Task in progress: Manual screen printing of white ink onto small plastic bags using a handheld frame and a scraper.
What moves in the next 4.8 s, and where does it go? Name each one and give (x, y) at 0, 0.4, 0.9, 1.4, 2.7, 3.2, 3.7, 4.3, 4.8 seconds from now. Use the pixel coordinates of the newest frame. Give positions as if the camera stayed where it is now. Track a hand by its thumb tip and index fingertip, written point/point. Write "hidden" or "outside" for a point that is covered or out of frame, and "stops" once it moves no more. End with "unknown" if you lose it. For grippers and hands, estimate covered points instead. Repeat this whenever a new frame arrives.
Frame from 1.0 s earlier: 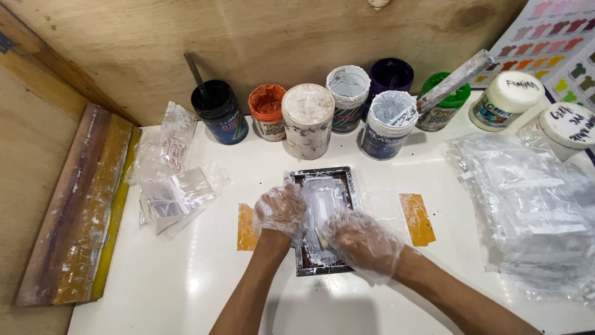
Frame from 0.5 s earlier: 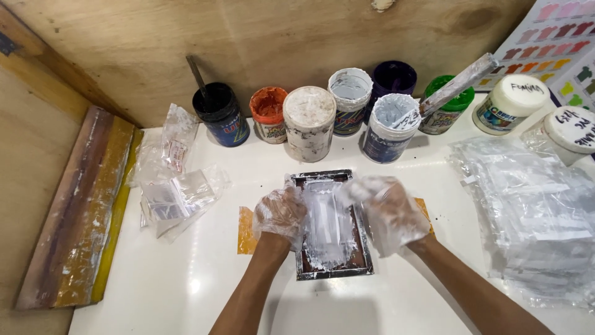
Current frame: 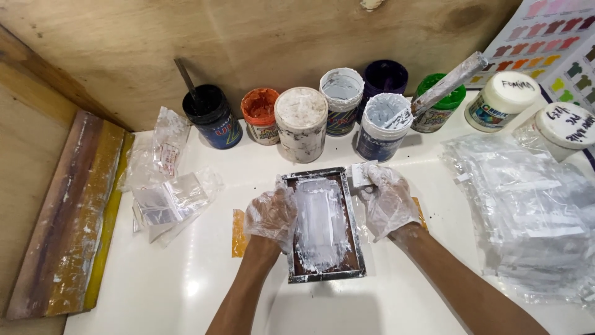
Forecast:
small ink-stained screen printing frame: (322, 225) (275, 215) (265, 213) (312, 223) (366, 224) (366, 226) (367, 224) stops
small ink-covered scraper: (362, 176) (367, 174) (361, 183) (391, 166) (385, 167) (363, 184) (354, 190) (373, 209) (350, 188)
left hand: (285, 210)/(282, 206) (251, 189)/(243, 181) (242, 177)/(230, 171) (284, 187)/(273, 183) (336, 204)/(328, 205) (335, 201)/(327, 204) (331, 198)/(326, 204) (301, 211)/(316, 187) (336, 224)/(327, 194)
right hand: (368, 164)/(369, 163) (369, 168)/(372, 164) (365, 174)/(366, 182) (403, 161)/(403, 163) (395, 164)/(396, 161) (360, 186)/(362, 181) (360, 196)/(358, 204) (381, 209)/(374, 203) (369, 186)/(368, 188)

